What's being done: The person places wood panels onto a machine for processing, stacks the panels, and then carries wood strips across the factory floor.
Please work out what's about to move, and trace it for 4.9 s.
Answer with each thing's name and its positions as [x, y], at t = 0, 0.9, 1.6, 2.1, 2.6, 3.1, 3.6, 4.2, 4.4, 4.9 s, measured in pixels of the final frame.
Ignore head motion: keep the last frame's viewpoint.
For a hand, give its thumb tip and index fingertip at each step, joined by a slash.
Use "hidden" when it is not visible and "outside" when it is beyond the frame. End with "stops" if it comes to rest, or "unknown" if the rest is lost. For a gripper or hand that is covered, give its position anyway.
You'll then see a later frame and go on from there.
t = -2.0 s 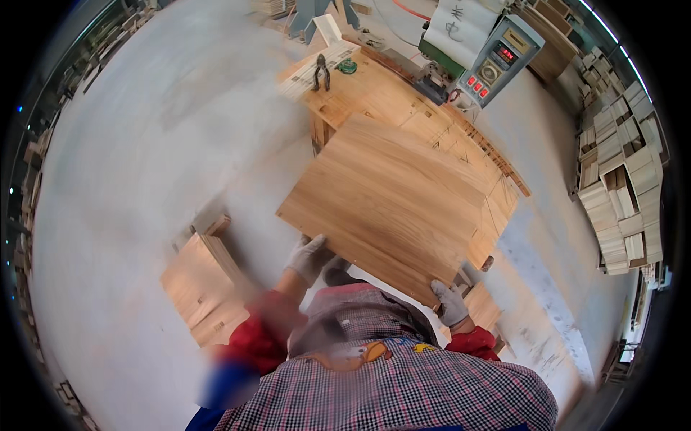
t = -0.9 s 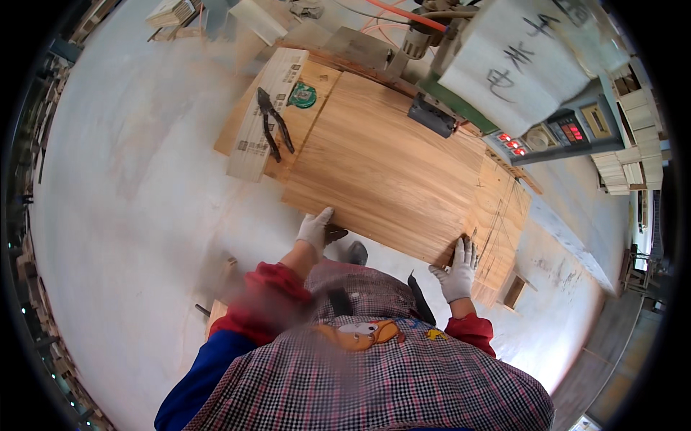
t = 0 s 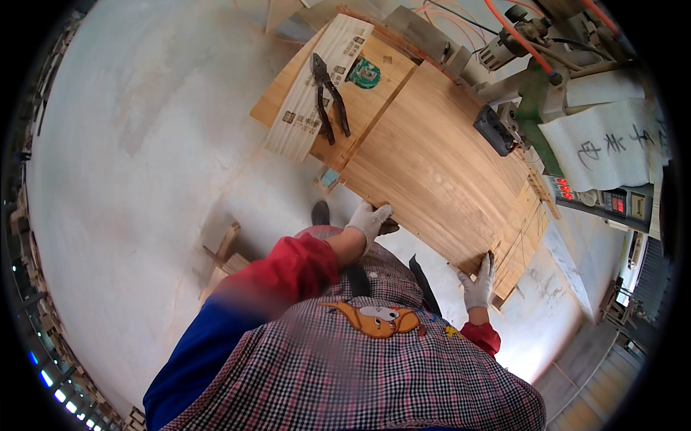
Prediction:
left hand: [389, 205]/[391, 203] [374, 210]/[370, 211] [346, 176]/[342, 160] [347, 176]/[341, 156] [346, 181]/[338, 161] [347, 186]/[334, 166] [348, 186]/[335, 166] [349, 185]/[338, 166] [345, 184]/[340, 167] [335, 175]/[333, 160]

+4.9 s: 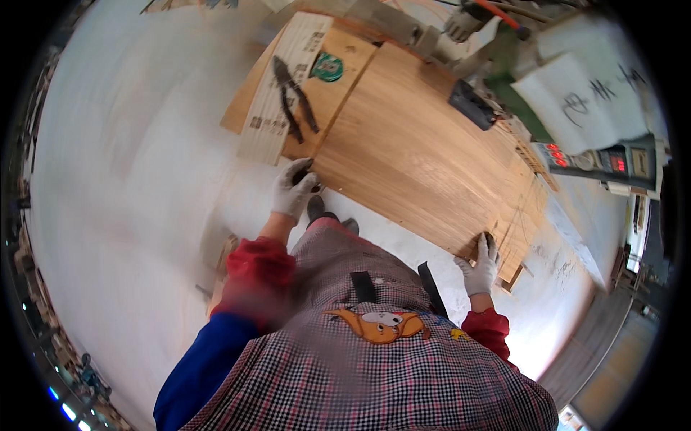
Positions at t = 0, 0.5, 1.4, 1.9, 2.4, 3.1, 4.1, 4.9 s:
left hand: [314, 174]/[310, 160] [310, 175]/[306, 161] [330, 182]/[320, 165] [325, 182]/[320, 169] [326, 182]/[321, 170] [327, 183]/[320, 170] [314, 185]/[309, 171] [311, 178]/[306, 165]

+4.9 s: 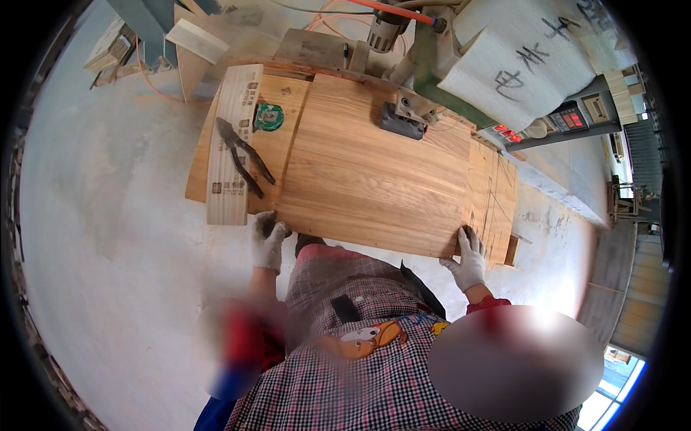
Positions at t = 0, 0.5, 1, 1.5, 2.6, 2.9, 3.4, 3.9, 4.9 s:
wood panel with branded logo: [380, 167] [375, 168] [373, 168] [373, 166] [416, 217] [376, 247] [291, 342] [253, 380] [262, 356]
left hand: [282, 225]/[274, 214] [279, 221]/[272, 211] [279, 220]/[271, 210] [278, 219]/[270, 208] [361, 280]/[349, 272] [341, 349]/[330, 341] [341, 397]/[341, 385] [313, 390]/[317, 381] [298, 343]/[300, 335]
right hand: [443, 262]/[463, 229] [442, 260]/[463, 229] [441, 260]/[463, 229] [439, 258]/[461, 227] [475, 272]/[468, 269] [470, 285]/[467, 268] [304, 354]/[303, 352] [248, 388]/[245, 384] [222, 352]/[218, 349]

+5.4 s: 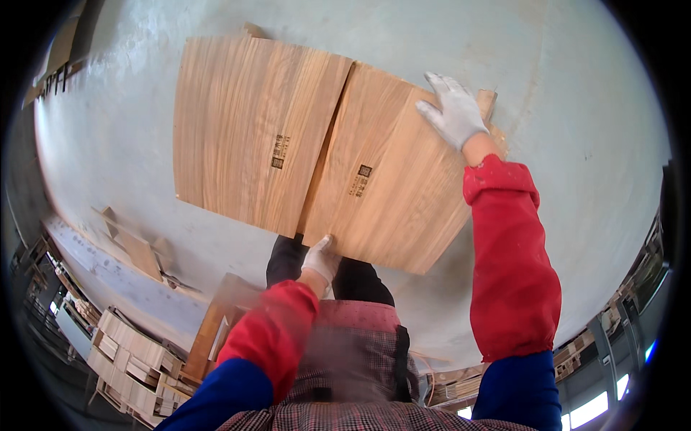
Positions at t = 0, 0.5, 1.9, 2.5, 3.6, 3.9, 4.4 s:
left hand: [327, 235]/[330, 233] [328, 238]/[324, 235] [328, 236]/[330, 234] [184, 122]/[166, 112] [193, 115]/[191, 112] stops
right hand: [425, 102]/[433, 76] [410, 98]/[415, 77] [404, 89]/[412, 68] [467, 213]/[471, 214] [475, 213]/[466, 208] stops

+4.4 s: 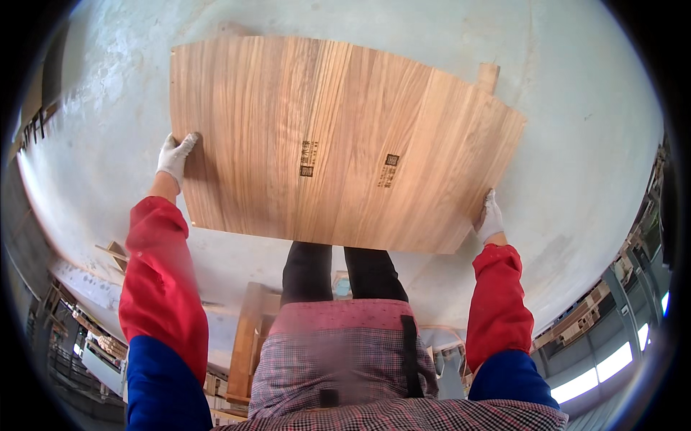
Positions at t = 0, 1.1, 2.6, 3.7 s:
wood panel with branded logo: [423, 164] [421, 172] [169, 295] hidden
plain wood panel: hidden hidden [155, 373] [158, 308]
left hand: [194, 133]/[188, 130] [378, 230]/[375, 226] [224, 398]/[214, 402] [223, 407]/[230, 403]
right hand: [493, 188]/[480, 188] [472, 99]/[475, 81] [205, 301]/[204, 288] [153, 269]/[156, 262]

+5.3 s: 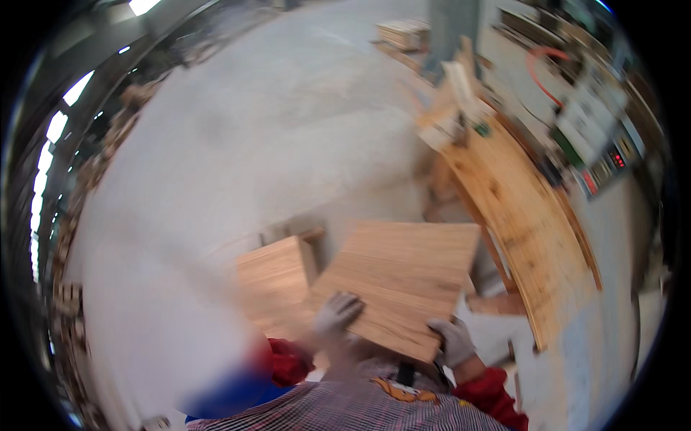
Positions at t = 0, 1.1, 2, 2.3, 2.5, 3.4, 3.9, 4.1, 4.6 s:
plain wood panel: [397, 282] [519, 297] [552, 284] [537, 286] [536, 293] [524, 292] [539, 305] [536, 303] [543, 305]
right hand: [435, 326]/[431, 318] [532, 369]/[527, 361] [566, 309]/[559, 300] [554, 315]/[547, 307] [545, 328]/[539, 320] [544, 365]/[538, 356] [545, 378]/[537, 368] [542, 377]/[534, 367] [543, 382]/[539, 366]

